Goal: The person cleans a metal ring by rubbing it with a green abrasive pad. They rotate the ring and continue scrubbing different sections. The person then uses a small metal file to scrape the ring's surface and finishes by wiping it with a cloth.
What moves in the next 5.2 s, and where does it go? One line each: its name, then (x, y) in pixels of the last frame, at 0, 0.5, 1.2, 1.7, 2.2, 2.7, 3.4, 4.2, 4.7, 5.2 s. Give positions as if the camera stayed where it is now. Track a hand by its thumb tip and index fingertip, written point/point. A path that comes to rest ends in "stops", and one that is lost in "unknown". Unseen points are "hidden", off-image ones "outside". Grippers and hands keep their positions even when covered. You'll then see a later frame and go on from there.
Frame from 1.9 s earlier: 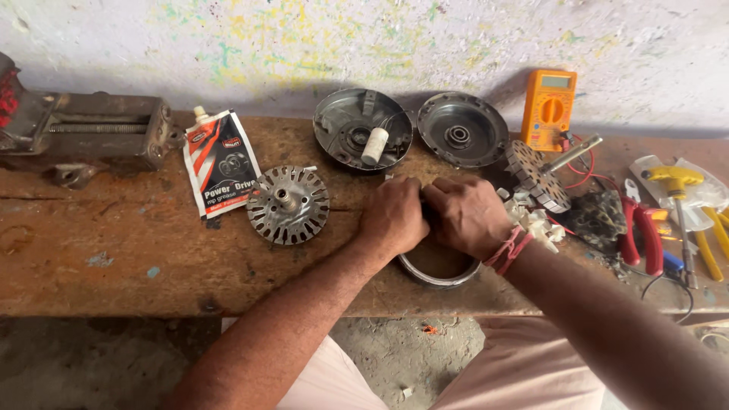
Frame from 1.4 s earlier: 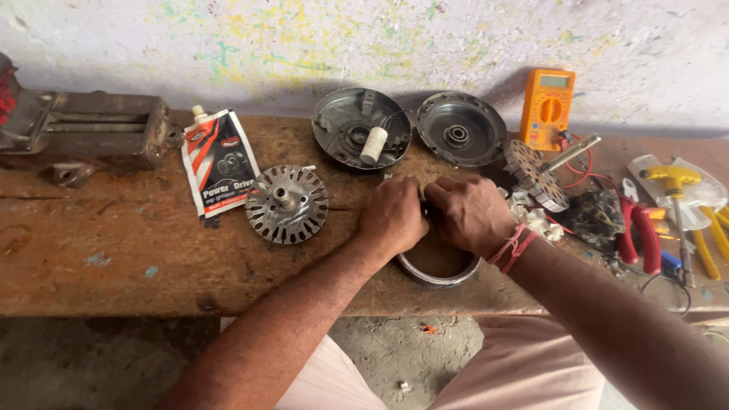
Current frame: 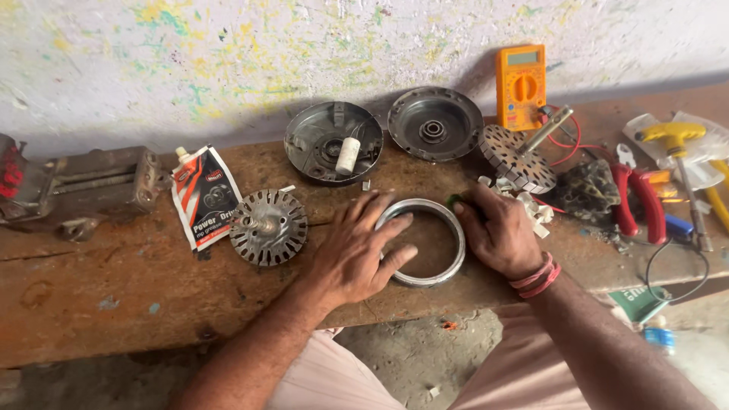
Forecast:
green-backed abrasive paper: (453, 202) (455, 203) (454, 201) (457, 200) (439, 202) hidden hidden hidden hidden hidden
left hand: (410, 255)/(401, 220) (418, 259)/(413, 207) (422, 256)/(404, 205) (422, 229)/(410, 200) (399, 229)/(381, 205) (390, 237)/(386, 215) (402, 225)/(409, 201) (386, 239)/(383, 210) (385, 237)/(383, 210) (393, 240)/(385, 210)
right hand: (458, 209)/(462, 204) (460, 210)/(465, 206) (459, 210)/(468, 208) (465, 210)/(466, 203) (440, 202)/(449, 197) (402, 221)/(410, 202) (444, 206)/(452, 204) (406, 209)/(412, 200) (421, 214)/(420, 202) (423, 212)/(425, 200)

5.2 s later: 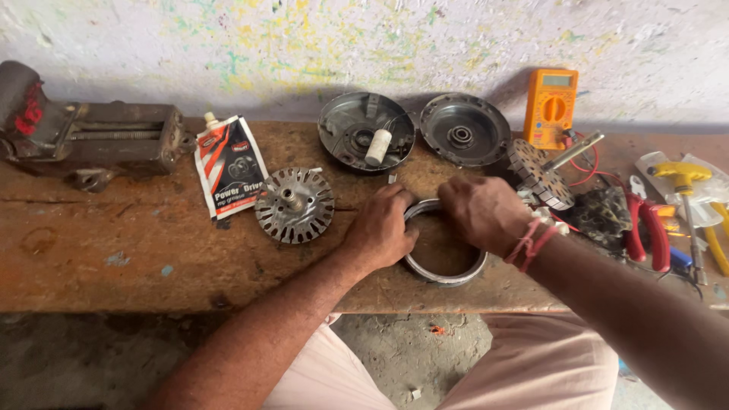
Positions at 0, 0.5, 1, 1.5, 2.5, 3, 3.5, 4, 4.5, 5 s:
left hand: (418, 235)/(413, 205) (415, 231)/(413, 201) (419, 232)/(413, 202) (421, 231)/(417, 202) (420, 222)/(423, 205) (424, 212)/(423, 197) (415, 212)/(423, 195) stops
right hand: (451, 211)/(455, 200) (450, 212)/(452, 198) (458, 208)/(457, 200) (468, 211)/(465, 199) (504, 208)/(511, 213) (491, 213)/(497, 211) (473, 216)/(483, 216) (447, 197)/(453, 198) (446, 200)/(455, 201) (441, 201)/(447, 198)

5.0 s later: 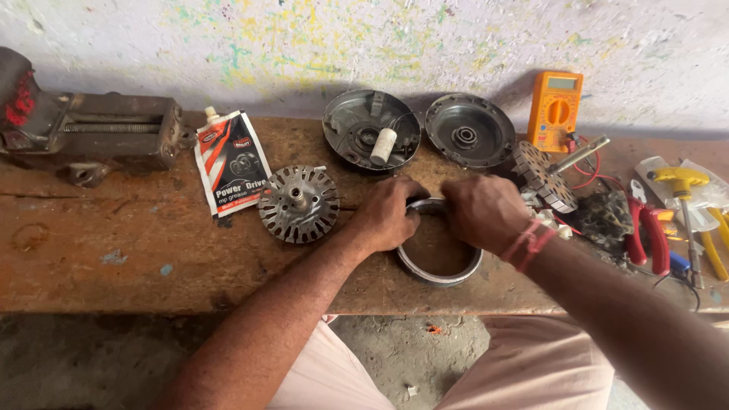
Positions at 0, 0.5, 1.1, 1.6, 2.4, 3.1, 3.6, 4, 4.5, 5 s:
green-backed abrasive paper: hidden hidden hidden hidden hidden (498, 237) (505, 223) (498, 239) hidden hidden
right hand: (448, 204)/(453, 201) (461, 214)/(466, 213) (461, 212)/(467, 212) (464, 212)/(467, 212) (463, 213)/(463, 208) (496, 223)/(504, 224) (498, 226)/(505, 227) (491, 224)/(500, 226) (456, 208)/(464, 214) (444, 207)/(443, 193)

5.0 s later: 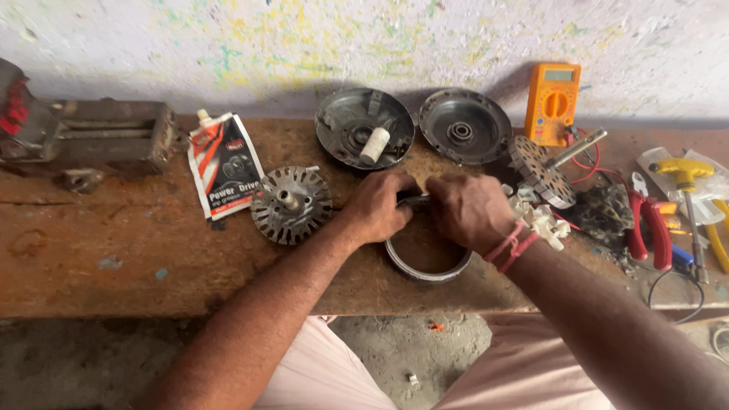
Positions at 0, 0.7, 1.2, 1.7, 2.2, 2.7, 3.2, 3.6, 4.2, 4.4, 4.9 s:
green-backed abrasive paper: hidden hidden hidden hidden hidden (508, 191) (450, 211) (395, 197) (376, 205) (385, 208) (390, 188)
left hand: (409, 210)/(416, 193) (410, 208)/(415, 193) (411, 210)/(414, 193) (408, 211)/(412, 195) (410, 215)/(412, 197) (413, 187)/(414, 176) (423, 227)/(431, 235) (389, 215)/(381, 221) (374, 224)/(365, 208) (381, 217)/(376, 204) (376, 201)/(376, 191)
right hand: (436, 202)/(435, 187) (455, 211)/(457, 205) (461, 212)/(464, 211) (459, 213)/(462, 212) (457, 217)/(461, 214) (505, 177)/(501, 170) (464, 209)/(455, 209) (422, 186)/(413, 174) (421, 207)/(421, 192) (427, 205)/(422, 193) (427, 207)/(424, 195)

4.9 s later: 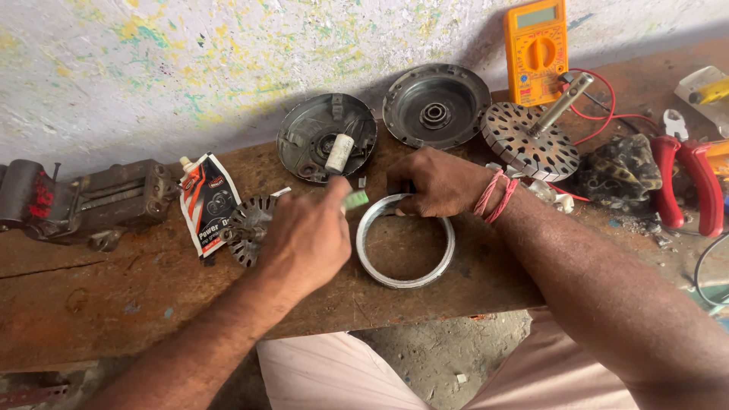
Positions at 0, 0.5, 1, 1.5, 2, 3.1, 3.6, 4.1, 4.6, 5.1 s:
green-backed abrasive paper: (354, 200) (366, 215) hidden hidden hidden hidden hidden hidden hidden hidden
left hand: (341, 217)/(341, 206) (365, 218)/(359, 211) (372, 214)/(362, 206) (361, 223)/(359, 205) (362, 226)/(359, 210) (376, 202)/(374, 191) (372, 203)/(366, 199) (372, 204)/(369, 197) (371, 208)/(367, 202) (362, 216)/(359, 205)
right hand: (399, 212)/(397, 198) (398, 219)/(396, 200) (392, 213)/(393, 191) (392, 209)/(390, 189) (392, 212)/(390, 191) (397, 206)/(385, 190) (392, 206)/(385, 188) (394, 208)/(381, 190) (392, 208)/(380, 189) (390, 212)/(383, 194)

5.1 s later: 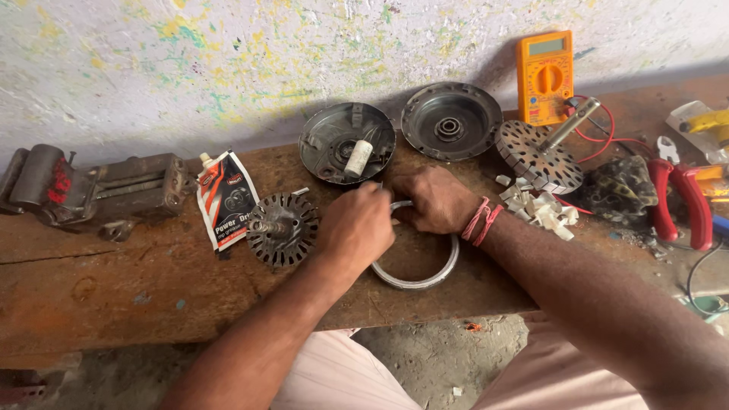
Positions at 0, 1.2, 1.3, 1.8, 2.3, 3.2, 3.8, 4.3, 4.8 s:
green-backed abrasive paper: hidden (420, 172) (422, 169) (419, 159) (424, 222) (493, 232) (488, 278) (484, 280) (486, 252)
left hand: (376, 220)/(373, 210) (420, 174)/(409, 164) (410, 182)/(404, 175) (417, 224)/(405, 186) (418, 240)/(416, 216) (448, 271)/(427, 197) (445, 270)/(432, 202) (430, 245)/(426, 206) (403, 304)/(407, 268)
right hand: (403, 218)/(398, 200) (408, 187)/(403, 169) (414, 177)/(408, 160) (422, 174)/(424, 156) (428, 232)/(422, 225) (487, 232)/(488, 230) (477, 243)/(480, 246) (472, 237)/(479, 239) (473, 219)/(478, 219)

